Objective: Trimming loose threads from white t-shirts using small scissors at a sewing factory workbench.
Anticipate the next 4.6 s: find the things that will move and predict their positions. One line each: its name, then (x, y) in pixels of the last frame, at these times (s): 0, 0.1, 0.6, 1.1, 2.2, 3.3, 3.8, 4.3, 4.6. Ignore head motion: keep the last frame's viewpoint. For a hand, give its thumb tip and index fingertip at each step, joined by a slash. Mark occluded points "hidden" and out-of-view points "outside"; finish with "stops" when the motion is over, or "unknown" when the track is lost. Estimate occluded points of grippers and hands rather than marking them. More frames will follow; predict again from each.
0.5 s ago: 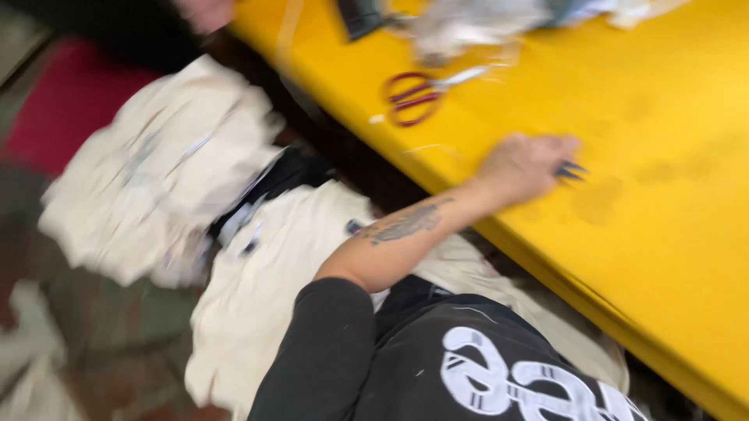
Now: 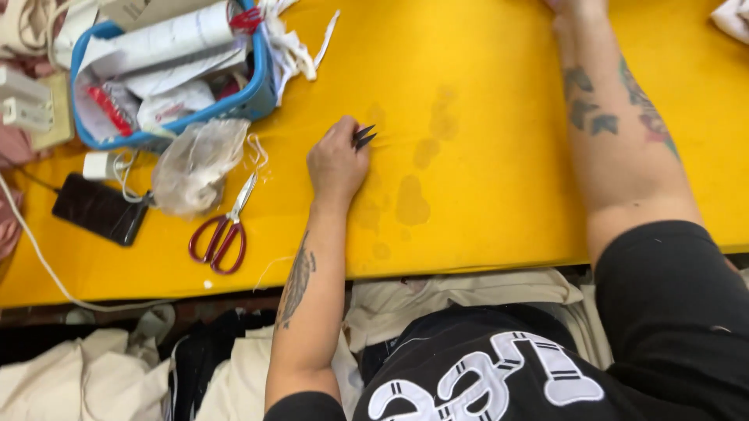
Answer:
white FUBU t-shirt: hidden hidden (530, 87) (456, 180) (471, 233) (464, 207) (459, 223) (470, 227) (466, 226)
small black-bladed thread snips: (362, 138) (364, 136) (338, 125) (405, 163) (492, 168) (424, 198) (434, 210) (445, 228) (460, 205)
left hand: (363, 130)/(357, 137) (366, 127)/(361, 135) (344, 119)/(343, 114) (423, 150)/(427, 145) (510, 191)/(503, 184) (436, 174)/(442, 176) (452, 199)/(455, 183) (480, 215)/(477, 215) (464, 214)/(466, 185)

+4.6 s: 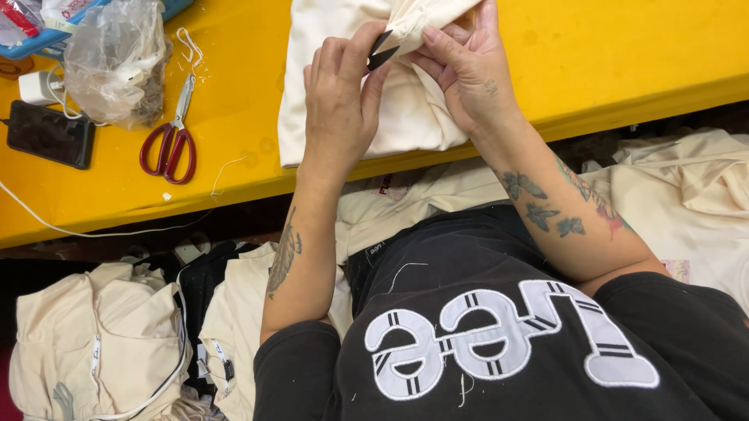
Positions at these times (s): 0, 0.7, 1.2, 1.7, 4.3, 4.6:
white FUBU t-shirt: (398, 88) (398, 90) (396, 89) (392, 93) (433, 41) (420, 37)
small black-bladed thread snips: (378, 54) (392, 51) (378, 51) (389, 56) (392, 6) (384, 2)
left hand: (386, 66)/(380, 26) (381, 64)/(388, 30) (378, 65)/(374, 29) (383, 72)/(382, 34) (388, 17)/outside (382, 13)/outside
right hand: (427, 31)/outside (421, 38)/outside (413, 47)/outside (401, 58)/(425, 18) outside unknown

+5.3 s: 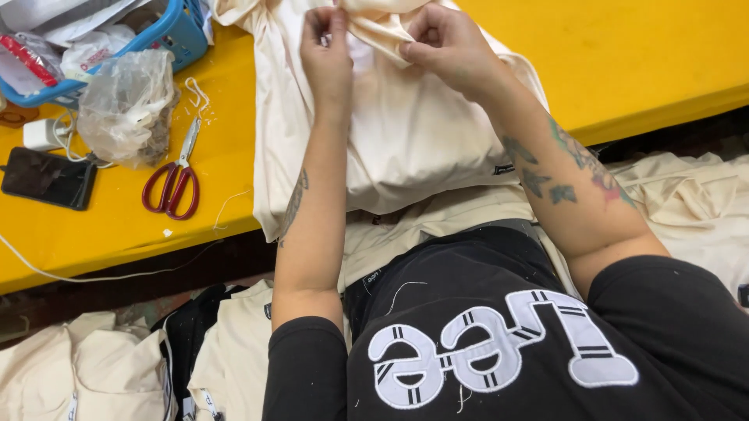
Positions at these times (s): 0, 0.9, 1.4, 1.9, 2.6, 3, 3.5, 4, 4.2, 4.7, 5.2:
white FUBU t-shirt: (386, 117) (393, 122) (403, 124) (412, 118) stops
small black-bladed thread snips: (326, 37) (354, 63) (401, 52) (395, 31) (407, 43) (406, 47) (410, 42) (408, 47) (408, 48) (407, 52) (396, 37)
left hand: (341, 14)/(342, 21) (363, 71)/(357, 54) (392, 63)/(392, 27) (390, 51)/(388, 18) (394, 61)/(398, 28) (397, 63)/(397, 29) (389, 66)/(401, 28) (386, 69)/(399, 30) (386, 72)/(400, 30) (395, 66)/(395, 31) (391, 57)/(388, 25)
right hand: (406, 52)/(413, 43) (425, 30)/(426, 9) (430, 32)/(423, 14) (432, 33)/(424, 17) (437, 32)/(429, 17) (424, 44)/(434, 11) (422, 43)/(437, 15) (422, 44)/(436, 14) (422, 43)/(436, 15) (424, 37)/(429, 14) (428, 37)/(430, 11)

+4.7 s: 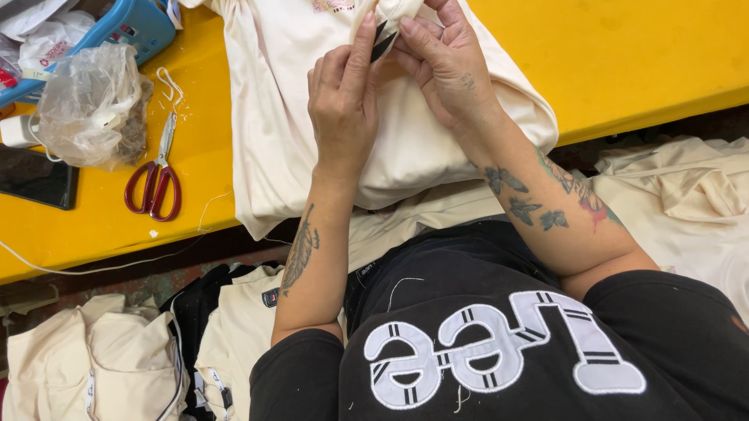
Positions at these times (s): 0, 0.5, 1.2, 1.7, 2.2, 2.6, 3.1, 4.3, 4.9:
small black-bladed thread snips: (382, 44) (367, 27) (387, 39) (383, 46) (382, 35) (382, 26) (389, 31) (365, 43) (387, 65)
left hand: (371, 59)/(364, 23) (364, 50)/(355, 16) (378, 60)/(375, 23) (371, 60)/(369, 27) (365, 51)/(372, 19) (370, 48)/(372, 18) (372, 48)/(373, 12) (402, 60)/(371, 19) (374, 62)/(383, 39)
right hand: (403, 25)/outside (407, 23)/outside (415, 19)/outside (415, 17)/outside (412, 19)/outside (412, 19)/outside (410, 19)/outside (422, 8)/outside (400, 28)/(407, 1)

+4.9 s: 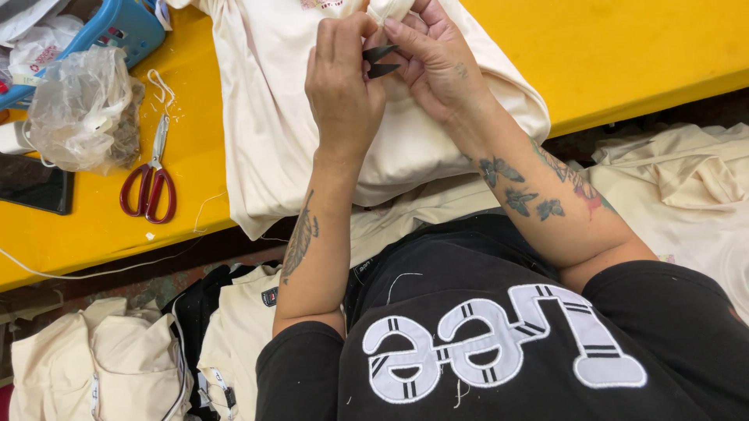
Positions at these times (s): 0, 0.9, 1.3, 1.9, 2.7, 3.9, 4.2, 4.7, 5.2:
white FUBU t-shirt: (393, 117) (388, 119) (390, 117) (389, 119) (388, 119) (372, 121) (383, 121) stops
small black-bladed thread snips: (377, 62) (374, 44) (370, 39) (372, 37) (363, 37) (350, 57) (347, 62) (320, 85) (293, 68)
left hand: (364, 58)/(372, 35) (373, 56)/(361, 24) (370, 51)/(363, 23) (373, 52)/(364, 22) (371, 50)/(363, 24) outside/(273, 26) (380, 38)/(358, 33) (349, 69)/(349, 64) (326, 67)/(303, 36)
right hand: (390, 24)/outside (406, 9)/outside (404, 11)/outside (398, 11)/outside (395, 13)/outside (349, 66)/(355, 66) (392, 14)/(378, 23) outside (392, 17)/(392, 2)

